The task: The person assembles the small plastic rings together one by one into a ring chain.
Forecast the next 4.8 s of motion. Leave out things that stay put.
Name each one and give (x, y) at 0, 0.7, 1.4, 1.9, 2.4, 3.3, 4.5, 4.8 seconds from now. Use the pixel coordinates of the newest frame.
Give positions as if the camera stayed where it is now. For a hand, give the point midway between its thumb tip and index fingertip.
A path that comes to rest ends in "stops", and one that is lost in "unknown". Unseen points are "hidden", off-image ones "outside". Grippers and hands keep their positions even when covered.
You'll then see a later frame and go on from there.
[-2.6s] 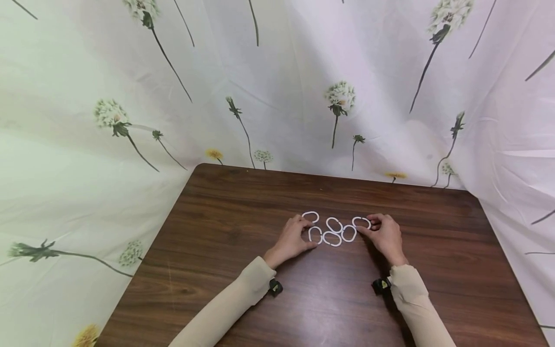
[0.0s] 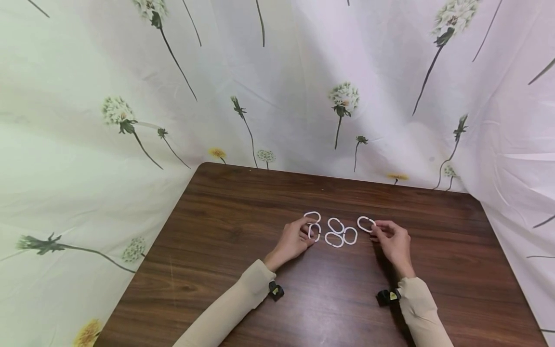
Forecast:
white plastic ring: (314, 232) (314, 232) (315, 231) (318, 232) (322, 233) (325, 239) (327, 247) (326, 247)
white plastic ring: (367, 225) (360, 228) (352, 232) (345, 235) (339, 240) (336, 245) (338, 240) (338, 240)
left hand: (305, 231) (304, 231) (305, 231) (308, 231) (311, 233) (314, 238) stops
right hand: (362, 225) (355, 226) (348, 231) (342, 232) (335, 236) (331, 241) (335, 236) (335, 234)

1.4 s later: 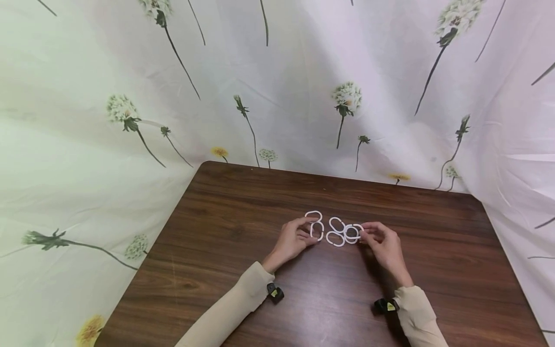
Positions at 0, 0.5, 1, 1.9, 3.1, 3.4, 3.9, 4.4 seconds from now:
white plastic ring: (317, 230) (320, 231) (323, 232) (326, 238) (328, 246) (327, 246) (328, 245) (331, 242)
white plastic ring: (354, 231) (347, 235) (340, 239) (338, 245) (339, 239) stops
left hand: (306, 230) (309, 230) (312, 232) (316, 237) (317, 244) stops
right hand: (349, 230) (343, 232) (336, 235) (332, 240) (336, 235) stops

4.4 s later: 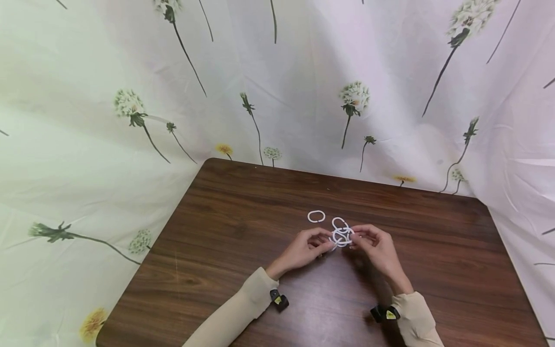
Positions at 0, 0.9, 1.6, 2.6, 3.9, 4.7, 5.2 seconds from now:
white plastic ring: (343, 238) (339, 236) (337, 237) (333, 237) stops
left hand: (322, 241) (319, 233) (318, 234) (314, 234) stops

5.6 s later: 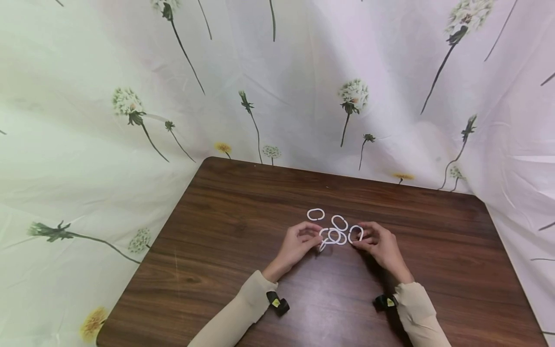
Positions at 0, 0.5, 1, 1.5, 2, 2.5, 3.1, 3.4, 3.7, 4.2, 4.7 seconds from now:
white plastic ring: (356, 234) (356, 230) (355, 230) (352, 232) (348, 234) (343, 235) (343, 235) (344, 234) (342, 234) (344, 233) (349, 231)
right hand: (344, 234) (344, 231) (344, 229) (342, 232) (337, 235) (333, 235) (332, 235) (332, 234) (331, 233) (333, 233) (338, 230)

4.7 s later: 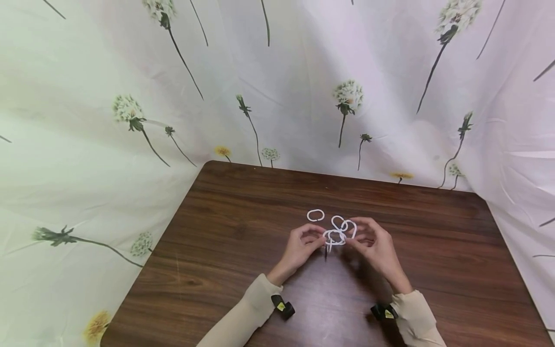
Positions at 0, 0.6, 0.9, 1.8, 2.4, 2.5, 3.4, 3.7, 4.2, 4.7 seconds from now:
white plastic ring: (330, 245) (327, 246) (326, 245) (343, 247) (332, 250) (328, 249) (323, 252) stops
white plastic ring: (334, 237) (333, 239) (331, 238) (341, 239) (334, 241) (333, 242) (326, 244) stops
white plastic ring: (348, 230) (347, 234) (345, 234) (346, 228) (338, 231) (338, 232) (332, 233) stops

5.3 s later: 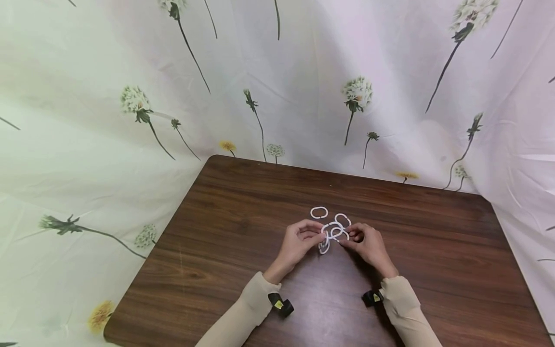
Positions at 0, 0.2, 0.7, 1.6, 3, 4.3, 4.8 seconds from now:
white plastic ring: (326, 243) (327, 243) (327, 245) (329, 246) (333, 245) (336, 243) (337, 242)
white plastic ring: (340, 235) (341, 236) (344, 239) (353, 226) (345, 222) (341, 222) (340, 222)
right hand: (332, 236) (333, 238) (336, 237) (348, 227) (341, 225) (336, 227) (334, 227)

